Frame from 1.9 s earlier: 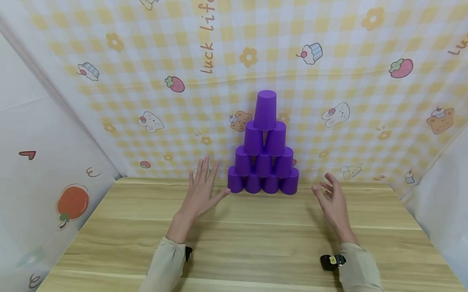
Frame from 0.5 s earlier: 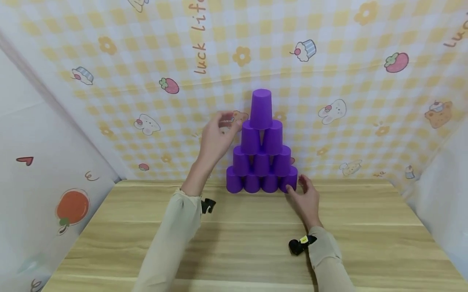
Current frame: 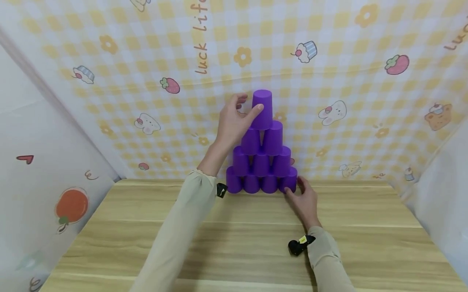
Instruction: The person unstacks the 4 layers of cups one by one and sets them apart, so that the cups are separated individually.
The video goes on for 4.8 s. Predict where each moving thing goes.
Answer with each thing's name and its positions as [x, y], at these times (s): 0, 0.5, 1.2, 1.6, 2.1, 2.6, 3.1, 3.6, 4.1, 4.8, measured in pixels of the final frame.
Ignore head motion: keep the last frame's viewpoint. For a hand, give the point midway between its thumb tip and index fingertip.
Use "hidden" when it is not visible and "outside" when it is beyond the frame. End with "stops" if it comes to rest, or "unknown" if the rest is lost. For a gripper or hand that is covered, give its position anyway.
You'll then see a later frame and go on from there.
purple plastic cup: [262, 109] [263, 110] [258, 103] [235, 103] [208, 118] [199, 137] [196, 153] [197, 162] [197, 169] [195, 180]
left hand: [251, 99] [259, 98] [256, 94] [231, 93] [203, 110] [194, 131] [192, 149] [193, 159] [194, 167] [191, 177]

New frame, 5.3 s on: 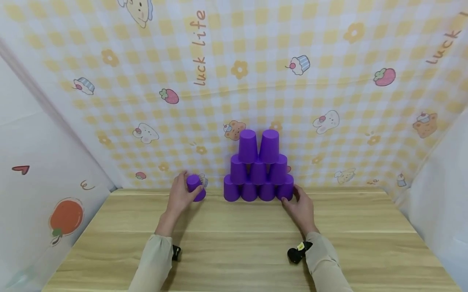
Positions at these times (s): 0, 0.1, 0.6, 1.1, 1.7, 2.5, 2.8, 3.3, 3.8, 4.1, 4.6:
purple plastic cup: [248, 146] [248, 146] [248, 146] [248, 146] [248, 146] [235, 144] [216, 153] [191, 161] [180, 162] [172, 165] [174, 176]
left hand: [190, 179] [192, 175] [208, 156] [229, 143] [244, 136] [228, 137] [209, 148] [183, 158] [169, 159] [162, 163] [162, 175]

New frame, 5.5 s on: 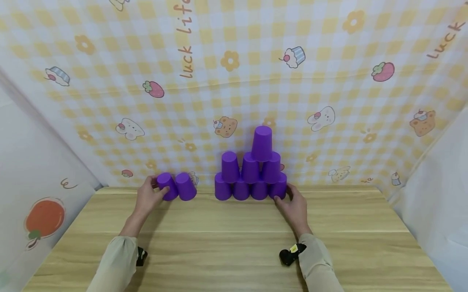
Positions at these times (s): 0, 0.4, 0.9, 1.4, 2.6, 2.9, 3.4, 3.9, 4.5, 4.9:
purple plastic cup: [262, 143] [262, 143] [262, 143] [262, 143] [248, 138] [244, 137] [232, 135] [211, 141] [179, 152] [160, 159]
left hand: [158, 183] [154, 172] [181, 157] [228, 143] [246, 129] [240, 127] [227, 127] [204, 134] [171, 146] [151, 152]

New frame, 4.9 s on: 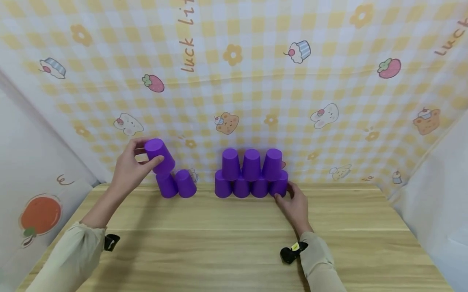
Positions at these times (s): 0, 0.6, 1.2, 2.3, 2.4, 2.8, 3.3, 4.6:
purple plastic cup: [159, 156] [135, 166] [130, 174] [149, 183] stops
purple plastic cup: [231, 164] [231, 164] [231, 164] [231, 164] [231, 164] [231, 164] [231, 164] [220, 160]
left hand: [151, 149] [124, 158] [119, 169] [139, 178] [137, 176] [132, 162] [189, 152] [216, 154]

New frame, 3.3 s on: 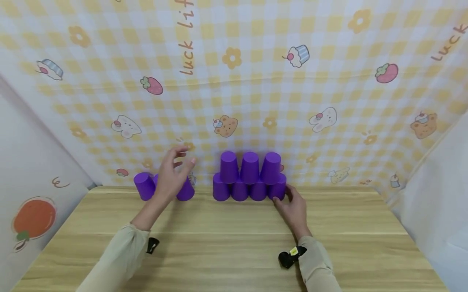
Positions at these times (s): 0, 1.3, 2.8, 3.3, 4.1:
purple plastic cup: [229, 167] [219, 163] [122, 163] [110, 172] [124, 183]
left hand: [188, 154] [214, 157] [110, 158] [98, 167] [113, 179]

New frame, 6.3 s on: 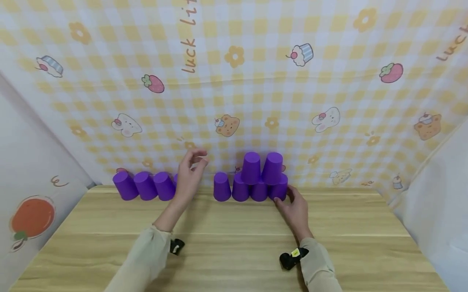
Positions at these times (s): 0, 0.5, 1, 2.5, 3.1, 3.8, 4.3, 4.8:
purple plastic cup: [251, 168] [251, 168] [251, 169] [244, 164] [216, 160] [183, 164] [131, 177] [113, 190]
left hand: [203, 157] [225, 165] [242, 167] [238, 157] [207, 153] [173, 158] [118, 172] [100, 185]

